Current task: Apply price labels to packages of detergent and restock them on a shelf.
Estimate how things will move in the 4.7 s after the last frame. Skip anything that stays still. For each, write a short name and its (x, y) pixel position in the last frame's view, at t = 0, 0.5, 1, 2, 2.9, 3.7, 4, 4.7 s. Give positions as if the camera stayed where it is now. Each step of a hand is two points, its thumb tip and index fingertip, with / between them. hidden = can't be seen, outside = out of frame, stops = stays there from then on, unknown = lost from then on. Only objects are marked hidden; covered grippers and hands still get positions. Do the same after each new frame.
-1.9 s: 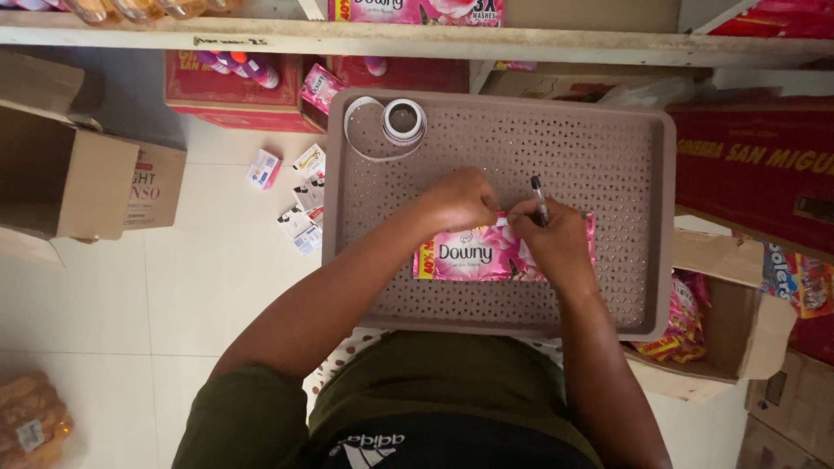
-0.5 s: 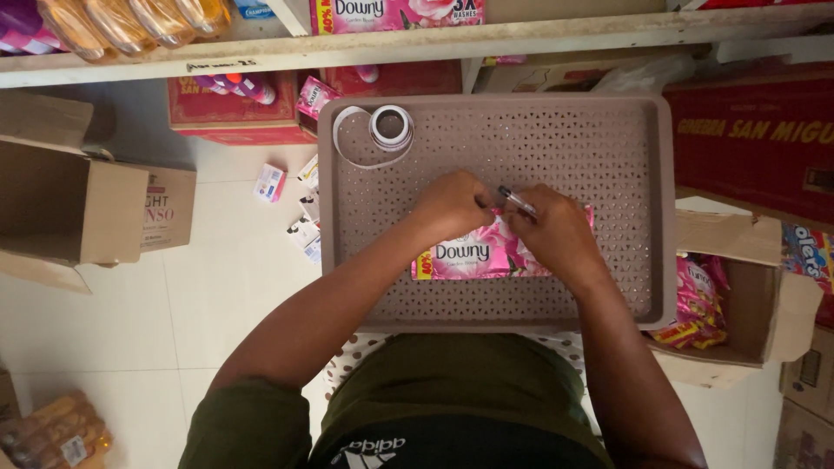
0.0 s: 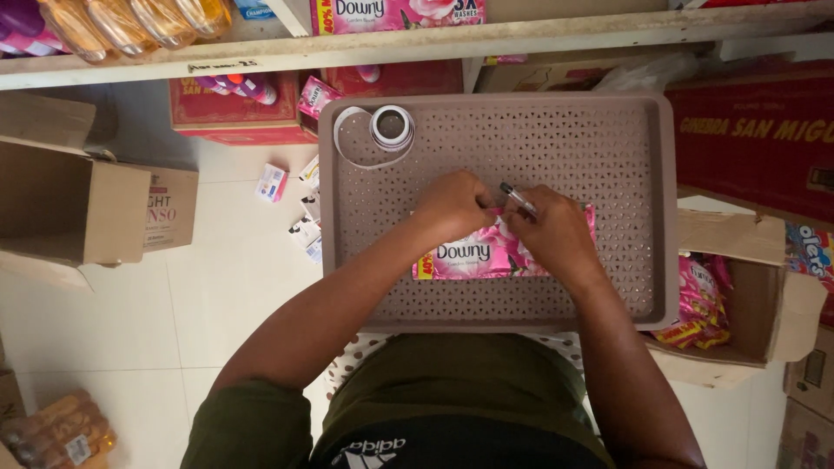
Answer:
pink Downy sachet pack: (503, 248) (508, 248) (509, 245) (513, 224) (515, 224) (521, 229) stops
clear pen with black cap: (520, 199) (509, 195) (508, 200) hidden (644, 225) (590, 222) (602, 226) (576, 236)
left hand: (490, 222)/(483, 214) (494, 221)/(492, 215) (496, 219)/(489, 212) (474, 231)/(493, 201) (483, 199)/(475, 169) (497, 210)/(489, 211) (500, 221)/(502, 213) (497, 220)/(499, 214)
right hand: (513, 217)/(512, 209) (513, 218)/(516, 203) (510, 215)/(513, 204) (532, 233)/(507, 198) (687, 212)/(613, 211) (563, 186)/(565, 198) (550, 192)/(559, 204) (535, 204)/(543, 216)

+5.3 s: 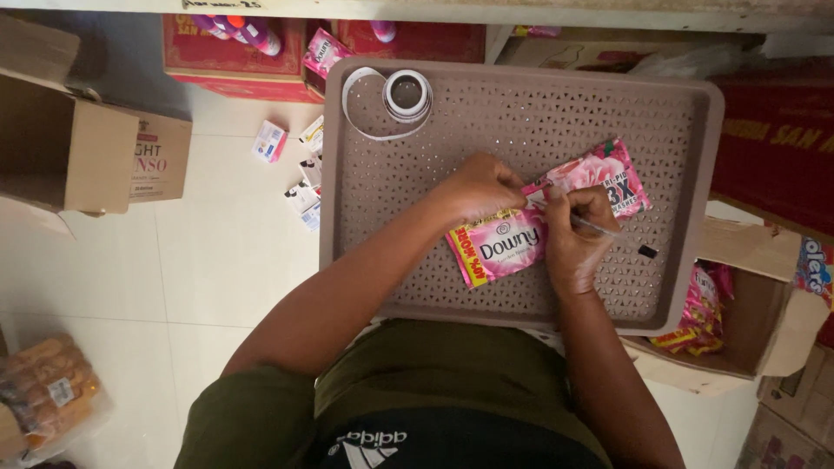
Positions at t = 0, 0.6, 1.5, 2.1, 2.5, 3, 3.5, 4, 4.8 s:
pink Downy sachet pack: (543, 215) (545, 214) (547, 215) (546, 214) (545, 214) (544, 215) (544, 217) (539, 216) (523, 191)
clear pen with black cap: (601, 228) (599, 228) (604, 228) (602, 227) (601, 228) (601, 227) (657, 228) (643, 166) (616, 157)
left hand: (520, 205)/(523, 201) (521, 204)/(520, 200) (522, 203)/(521, 199) (522, 204)/(523, 199) (520, 205)/(521, 198) (518, 204)/(519, 201) (521, 204)/(521, 200) (523, 192)/(514, 196) (455, 192)/(451, 182)
right hand: (557, 191)/(565, 207) (557, 190)/(564, 206) (564, 193)/(569, 205) (559, 188)/(566, 205) (560, 192)/(566, 205) (559, 190)/(565, 205) (626, 188)/(619, 200) (606, 178)/(625, 163) (596, 175)/(617, 169)

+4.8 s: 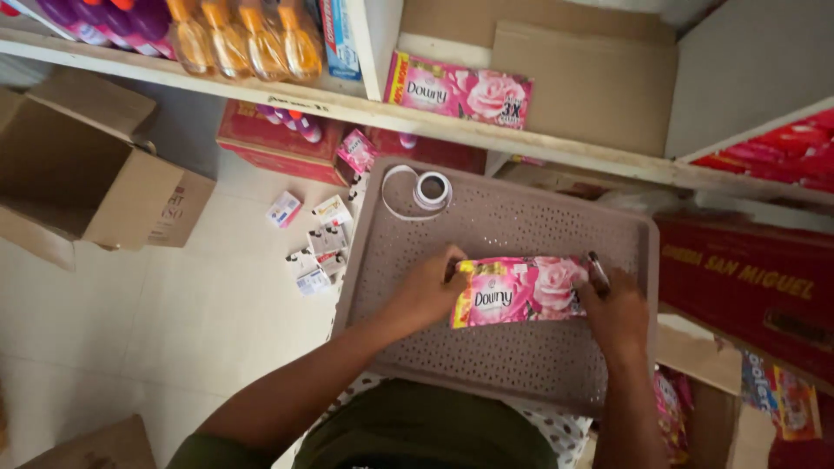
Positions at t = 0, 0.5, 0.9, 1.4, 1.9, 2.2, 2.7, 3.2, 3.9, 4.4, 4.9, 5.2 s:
pink Downy sachet pack: (519, 289) (534, 171) (484, 75) (476, 81) (467, 85) (452, 81) stops
pink Downy sachet pack: hidden hidden hidden hidden hidden hidden (671, 390) (645, 382) (745, 412) (516, 302) (489, 274) (484, 282)
clear pen with black cap: (598, 271) (628, 186) (561, 65) (538, 64) (535, 77) (580, 141) (758, 424) (637, 352) (785, 435) (584, 285) (572, 257) (567, 258)
left hand: (467, 279)/(463, 270) (454, 135)/(457, 128) (408, 37)/(409, 26) (405, 50)/(400, 29) (428, 93)/(416, 56) (419, 116)/(422, 84) (476, 252)/(483, 240) (489, 266)/(498, 256) (510, 332)/(516, 315) (468, 286)/(490, 257) (433, 258)/(435, 249) (416, 258)/(412, 239)
right hand: (582, 283)/(599, 281) (611, 188)/(614, 192) (554, 73)/(560, 78) (529, 76)/(540, 78) (536, 89)/(545, 85) (584, 155)/(585, 143) (730, 420)/(735, 418) (630, 389)/(630, 393) (767, 437)/(768, 424) (582, 297)/(572, 279) (563, 273)/(567, 260) (562, 267)/(571, 253)

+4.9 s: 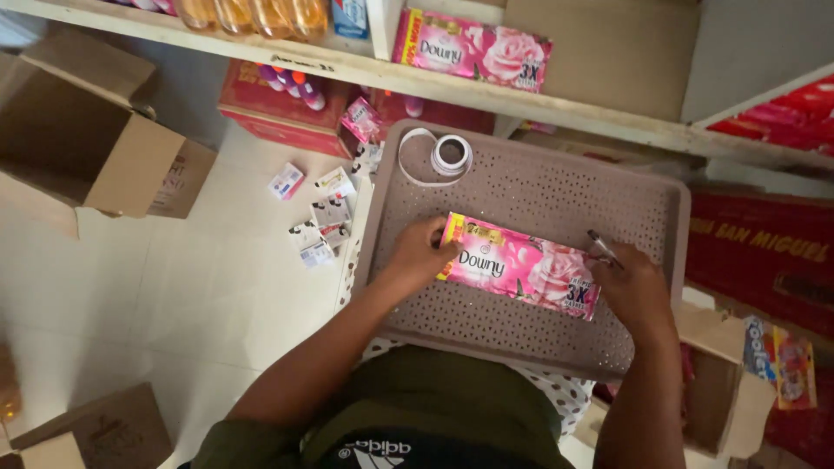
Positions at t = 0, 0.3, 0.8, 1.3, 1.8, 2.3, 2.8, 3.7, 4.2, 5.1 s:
pink Downy sachet pack: (520, 266) (518, 275) (515, 268) (515, 268) (515, 268) (515, 268) (515, 268) (515, 268) (533, 264) (540, 274)
clear pen with black cap: (605, 249) (602, 250) (542, 217) (480, 184) (517, 202) (539, 218) (523, 232) (552, 209) (585, 231) (578, 229)
roll of white price labels: (451, 155) (451, 155) (457, 152) (456, 159) (465, 160) (464, 159) (462, 160) (473, 164) (466, 154) (466, 154)
left hand: (461, 247)/(462, 237) (445, 247)/(440, 228) (376, 152)/(386, 138) (389, 173)/(395, 163) (477, 182)/(485, 168) (491, 196)/(500, 170) (496, 180)/(503, 188) (470, 166)/(477, 177) (509, 241)/(514, 219) (530, 236)/(521, 239)
right hand: (595, 265)/(599, 252) (596, 260)/(606, 246) (460, 193)/(452, 172) (457, 183)/(461, 172) (490, 206)/(483, 194) (528, 197)/(527, 184) (509, 197)/(515, 179) (512, 198)/(516, 193) (562, 249)/(557, 247) (558, 251)/(553, 252)

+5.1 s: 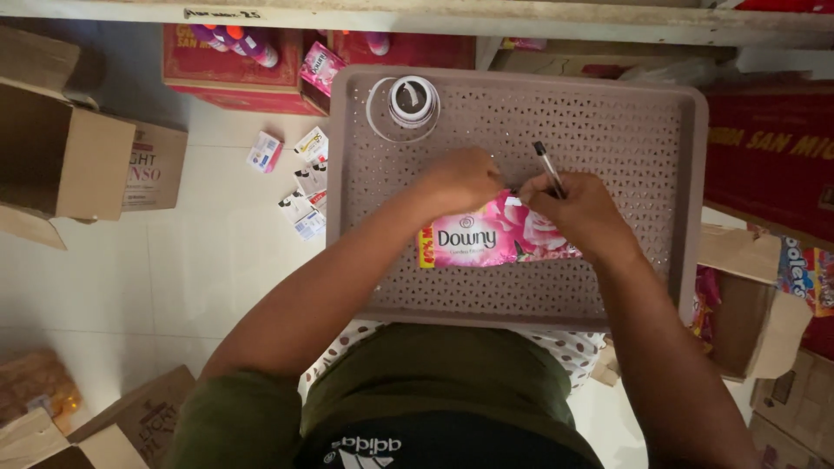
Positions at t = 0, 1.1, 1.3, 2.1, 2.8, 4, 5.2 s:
clear pen with black cap: (549, 171) (541, 175) (546, 168) (526, 168) (518, 172) (621, 214) (584, 238)
left hand: (496, 186)/(489, 190) (496, 207)/(498, 198) (497, 206)/(498, 199) (506, 210)/(495, 198) (498, 205)/(495, 201) (500, 198)/(485, 193) (504, 211)/(492, 203)
right hand: (529, 200)/(524, 201) (521, 201)/(520, 204) (526, 197)/(525, 190) (520, 207)/(521, 205) (518, 204)/(512, 196) (646, 189)/(578, 211) (538, 197)/(544, 213)

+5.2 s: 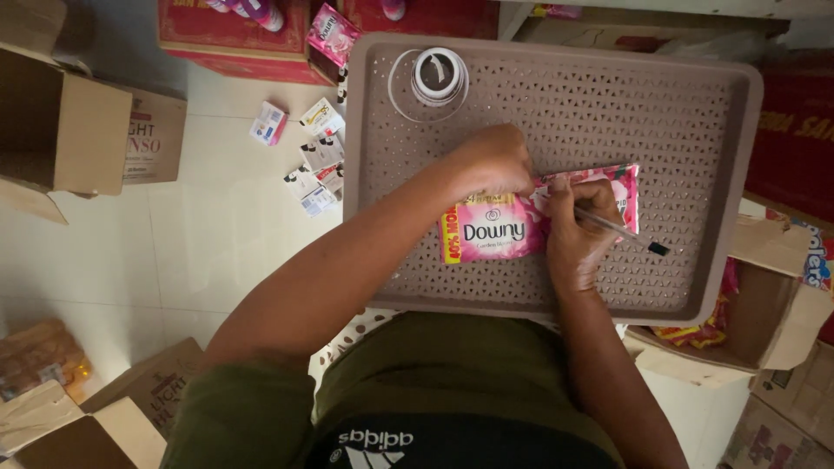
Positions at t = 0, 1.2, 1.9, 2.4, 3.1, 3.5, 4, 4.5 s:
pink Downy sachet pack: (538, 215) (540, 216) (540, 217) (539, 217) (537, 216) (540, 214) (529, 208) (513, 207)
clear pen with black cap: (612, 227) (617, 232) (612, 230) (608, 230) (608, 228) (661, 232) (672, 193) (623, 176)
left hand: (525, 193)/(512, 185) (521, 196)/(523, 187) (521, 195)/(522, 189) (524, 194)/(525, 190) (521, 195)/(521, 189) (520, 193)/(523, 186) (452, 208)/(439, 172) (430, 205)/(422, 188)
right hand: (564, 181)/(569, 198) (573, 184)/(579, 203) (566, 182)/(570, 200) (561, 182)/(566, 200) (563, 180)/(566, 198) (611, 183)/(609, 198) (629, 202)/(638, 196) (597, 196)/(617, 188)

